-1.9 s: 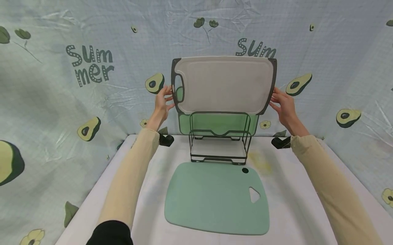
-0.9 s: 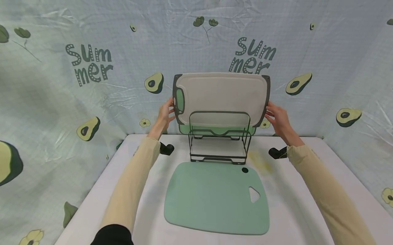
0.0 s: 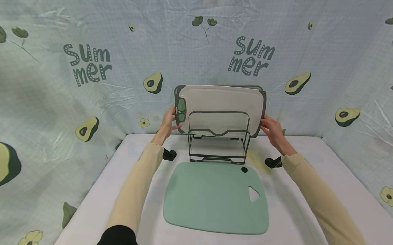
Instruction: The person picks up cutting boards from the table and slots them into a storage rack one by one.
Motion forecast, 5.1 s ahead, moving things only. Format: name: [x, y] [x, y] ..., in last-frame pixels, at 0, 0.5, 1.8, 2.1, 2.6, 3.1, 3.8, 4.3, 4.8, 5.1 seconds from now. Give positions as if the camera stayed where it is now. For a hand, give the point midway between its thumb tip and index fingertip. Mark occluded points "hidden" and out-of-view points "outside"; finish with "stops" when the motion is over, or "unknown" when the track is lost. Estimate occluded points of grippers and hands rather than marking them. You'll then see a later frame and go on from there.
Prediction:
white cutting board with gray ends: [220, 112] [220, 117] [219, 122] stops
left hand: [175, 109] [174, 112] [173, 121] [173, 126] [173, 130] [169, 134] [162, 153] [153, 169] [153, 186] [151, 189]
right hand: [260, 116] [259, 120] [259, 125] [259, 128] [259, 134] [261, 137] [266, 153] [272, 167] [274, 187] [275, 190]

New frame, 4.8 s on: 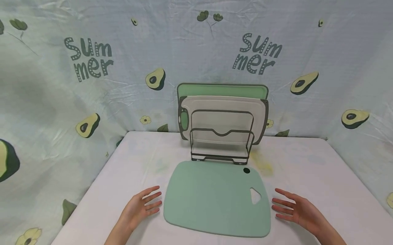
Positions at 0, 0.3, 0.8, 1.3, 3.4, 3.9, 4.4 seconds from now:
left hand: [154, 186] [152, 188] [156, 186] [160, 188] [164, 200] [164, 200] [162, 196]
right hand: [278, 190] [279, 193] [278, 195] [273, 196] [273, 202] [275, 204] unknown

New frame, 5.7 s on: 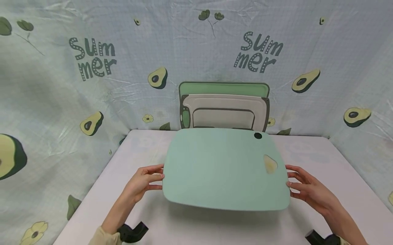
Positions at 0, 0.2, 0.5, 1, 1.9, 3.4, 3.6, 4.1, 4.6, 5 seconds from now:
mint green cutting board with triangular hole: [225, 167] [225, 161] [226, 152] [228, 135] [229, 94] [229, 80] [228, 84] [228, 91] [226, 97] [225, 102]
left hand: [163, 169] [162, 162] [162, 154] [164, 141] [166, 107] [172, 90] [172, 93] [171, 96] [172, 101] [173, 107]
right hand: [282, 174] [282, 168] [285, 159] [289, 142] [287, 105] [278, 88] [276, 92] [274, 96] [272, 102] [270, 107]

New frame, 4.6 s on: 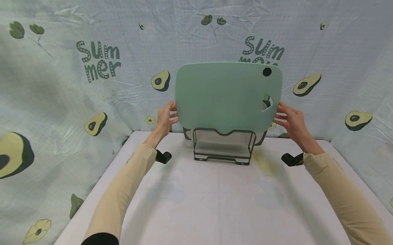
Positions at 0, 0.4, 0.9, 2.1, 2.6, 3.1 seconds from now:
mint green cutting board with triangular hole: [228, 99] [227, 104] [226, 110] [226, 123] stops
left hand: [174, 103] [175, 108] [177, 113] [178, 124] [178, 126] [178, 128]
right hand: [272, 104] [270, 109] [269, 117] [267, 128] [265, 134] [269, 132]

